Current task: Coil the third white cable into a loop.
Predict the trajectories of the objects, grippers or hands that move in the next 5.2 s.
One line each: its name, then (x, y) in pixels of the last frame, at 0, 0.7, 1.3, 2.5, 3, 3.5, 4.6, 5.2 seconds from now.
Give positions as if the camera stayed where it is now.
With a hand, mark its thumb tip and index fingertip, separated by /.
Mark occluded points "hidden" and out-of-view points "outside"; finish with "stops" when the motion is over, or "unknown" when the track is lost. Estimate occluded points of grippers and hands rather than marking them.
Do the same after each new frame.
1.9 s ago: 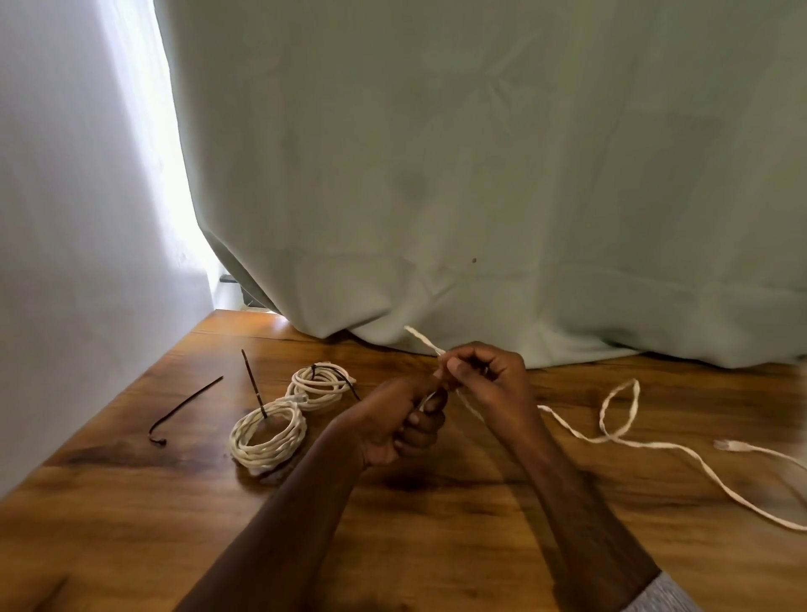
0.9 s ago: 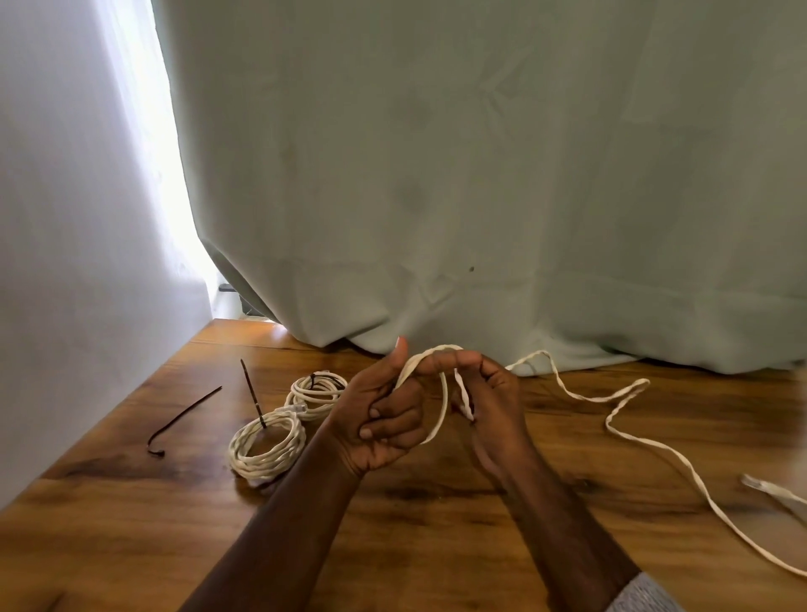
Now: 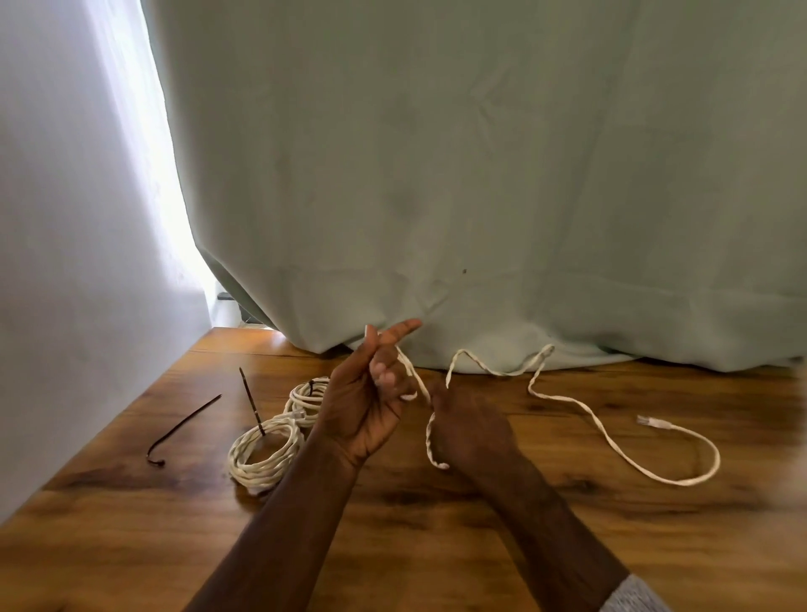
white twisted network cable: (431, 394) (408, 408) (384, 401) (457, 394) (443, 390) (459, 428) (459, 406) (445, 397)
left hand: (380, 331)/(422, 330) (395, 349)/(389, 323) (357, 352)/(375, 352) (450, 404)/(454, 428) (426, 398)/(426, 423) (467, 401)/(464, 440) (440, 367)/(469, 422) (433, 352)/(494, 381)
right hand: (431, 419)/(428, 384) (409, 462)/(391, 402) (409, 448)/(406, 419) (477, 369)/(479, 333) (449, 394)/(453, 375) (479, 374)/(460, 363) (474, 374)/(476, 391) (462, 376)/(441, 374)

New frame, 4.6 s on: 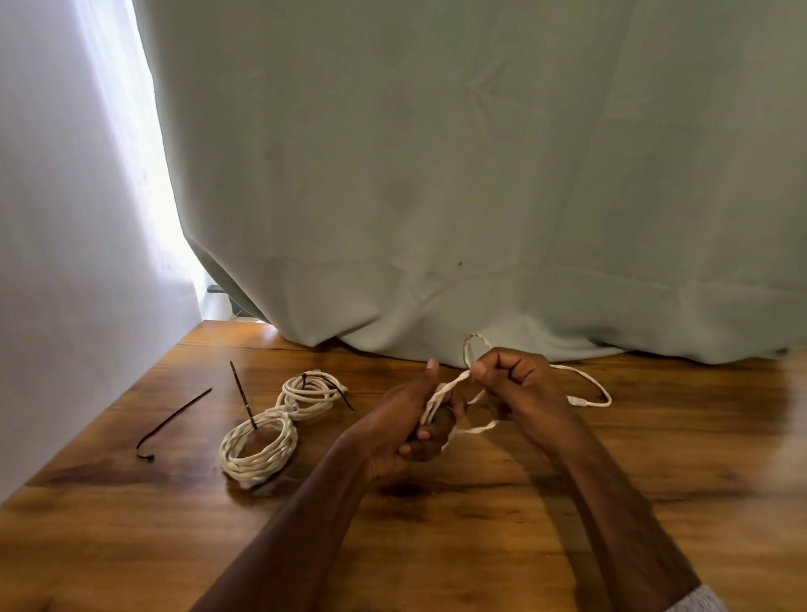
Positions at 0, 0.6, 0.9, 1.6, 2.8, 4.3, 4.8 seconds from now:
white twisted network cable: (454, 397) (440, 389) (409, 383) (370, 379) (411, 374) (451, 396) (458, 404)
left hand: (435, 359)/(464, 414) (428, 344)/(490, 372) (375, 313)/(444, 321) (343, 311)/(363, 316) (419, 350)/(427, 383) (458, 379)/(455, 414) (454, 364)/(444, 404)
right hand: (469, 365)/(471, 382) (457, 368)/(436, 366) (423, 390)/(411, 392) (389, 447)/(387, 451) (417, 411)/(417, 430) (476, 363)/(476, 323) (457, 366)/(456, 344)

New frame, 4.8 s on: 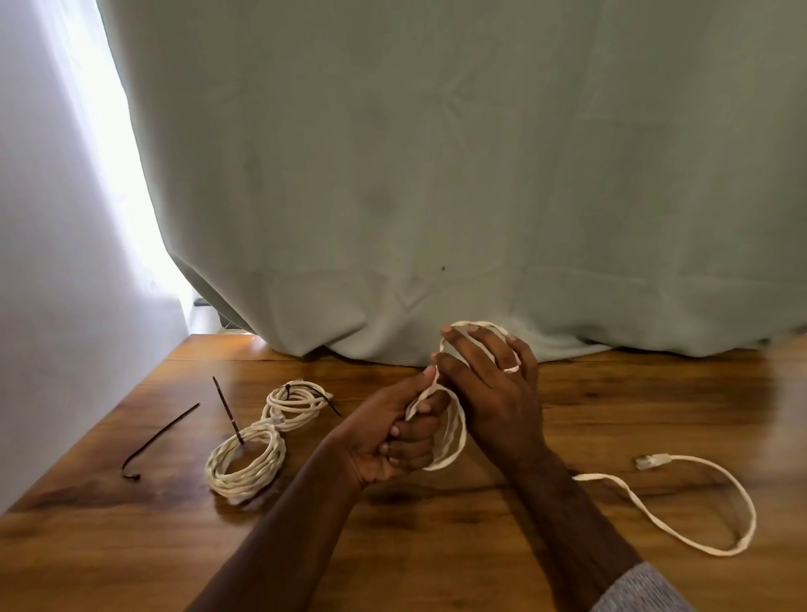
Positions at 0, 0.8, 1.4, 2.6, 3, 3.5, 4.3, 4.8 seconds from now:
white twisted network cable: (444, 410) (440, 415) (415, 401) (376, 377) (398, 397) (430, 422) (419, 401) (427, 402)
left hand: (438, 370)/(429, 411) (435, 366)/(483, 423) (413, 357)/(461, 389) (390, 349)/(401, 335) (421, 380)/(420, 412) (424, 366)/(443, 427) (402, 360)/(411, 397) (411, 359)/(420, 400)
right hand: (442, 372)/(441, 349) (466, 365)/(464, 390) (446, 375)/(438, 384) (399, 444)/(403, 442) (424, 419)/(426, 414) (441, 381)/(423, 387) (423, 380)/(414, 383) (441, 358)/(420, 381)

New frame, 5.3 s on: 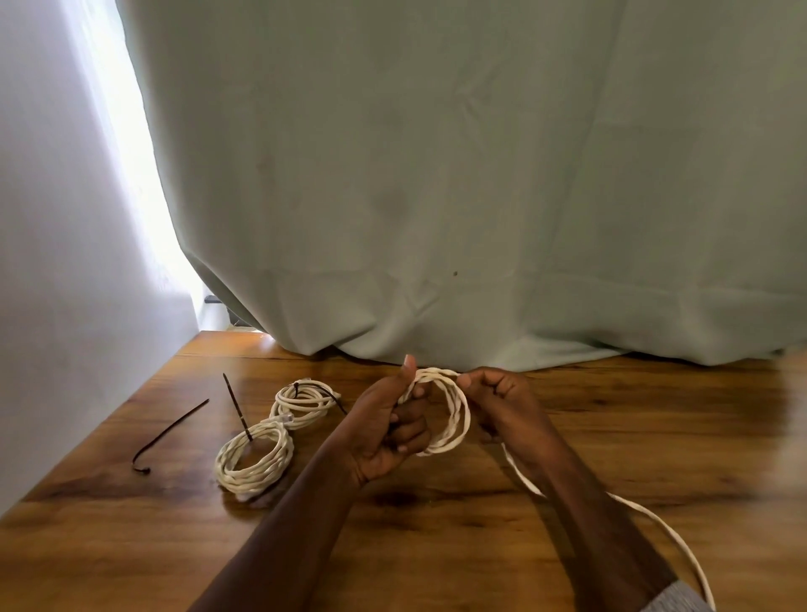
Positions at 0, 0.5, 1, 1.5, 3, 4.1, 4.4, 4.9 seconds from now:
white twisted network cable: (436, 410) (428, 406) (412, 386) (389, 368) (437, 431) (404, 368) (394, 363) (359, 363)
left hand: (413, 356)/(424, 397) (407, 370)/(446, 388) (391, 354)/(427, 363) (363, 337)/(396, 338) (433, 386)/(458, 424) (373, 340)/(411, 343) (365, 338)/(400, 336) (347, 340)/(368, 336)
right hand: (459, 376)/(450, 389) (461, 378)/(450, 382) (427, 416)/(426, 404) (404, 441)/(401, 424) (489, 370)/(482, 370) (441, 397)/(443, 377) (409, 436)/(412, 380) (377, 460)/(378, 406)

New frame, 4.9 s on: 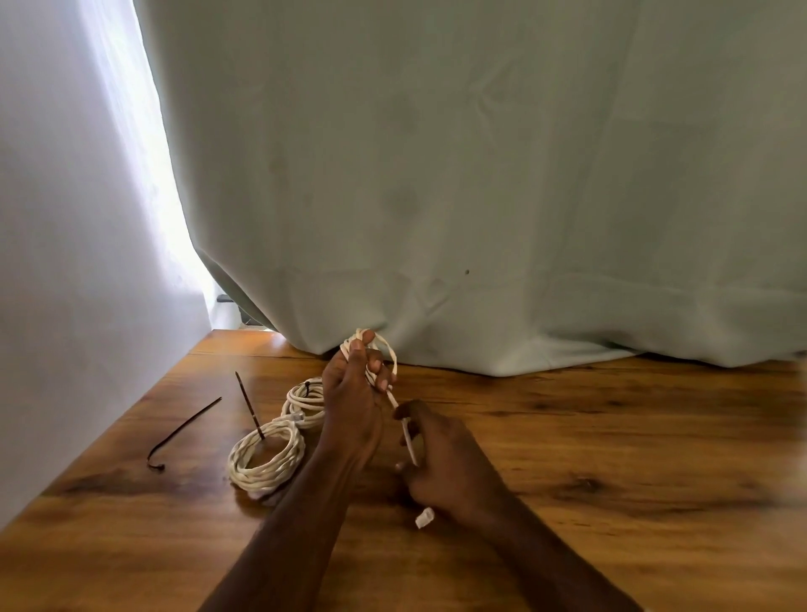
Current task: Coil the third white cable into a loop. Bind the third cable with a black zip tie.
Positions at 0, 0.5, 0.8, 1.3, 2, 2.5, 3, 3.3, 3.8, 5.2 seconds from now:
white twisted network cable: (371, 362) (399, 374) (430, 387) (447, 409) (446, 420) (436, 419) (449, 432) (444, 414) (443, 423) (82, 455)
black zip tie: (178, 430) (178, 430) (178, 430) (178, 430) (178, 430) (178, 430) (178, 430) (178, 430) (178, 430) (145, 452)
left hand: (358, 339)/(380, 335) (405, 364)/(404, 382) (434, 386)/(440, 405) (432, 381)/(448, 411) (433, 367)/(456, 406) (436, 367)/(452, 403) (452, 385)/(472, 422) (436, 365)/(444, 405) (426, 372)/(447, 413) (15, 423)/(49, 450)
right hand: (388, 460)/(389, 406) (387, 429)/(387, 456) (414, 402)/(411, 401) (441, 381)/(445, 361) (460, 374)/(440, 371) (443, 378)/(430, 382) (451, 373)/(448, 394) (454, 358)/(439, 385) (455, 386)/(437, 398) (142, 460)/(151, 446)

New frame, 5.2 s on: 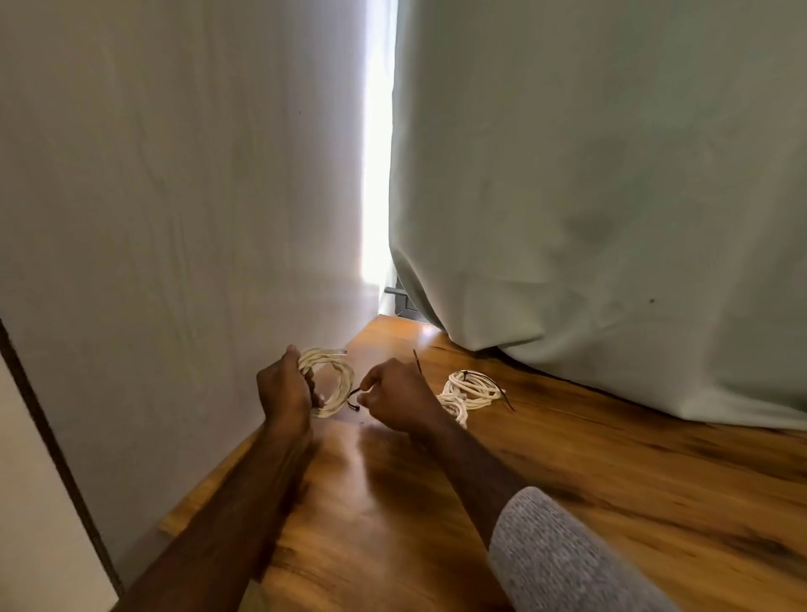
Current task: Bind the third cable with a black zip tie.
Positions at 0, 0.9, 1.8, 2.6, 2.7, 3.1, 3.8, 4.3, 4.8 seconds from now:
white twisted network cable: (323, 382) (467, 389) (580, 403) (570, 398) (572, 399) (605, 425) (631, 459) (639, 466) (645, 461)
black zip tie: (357, 392) (505, 396) (661, 402) (647, 446) (645, 445) (605, 398) (640, 410) (652, 420) (659, 424)
left hand: (291, 349)/(308, 372) (434, 348)/(456, 366) (552, 361)/(566, 378) (547, 366)/(557, 372) (548, 366)/(560, 371) (592, 383)/(599, 395) (636, 407)/(645, 438) (647, 414)/(651, 446) (655, 421)/(662, 426)
right hand: (356, 397)/(360, 389) (513, 398)/(501, 396) (697, 420)/(683, 416) (643, 446)/(633, 439) (640, 446)/(630, 436) (627, 435)/(607, 414) (649, 418)/(658, 400) (653, 417)/(665, 412) (665, 415)/(671, 410)

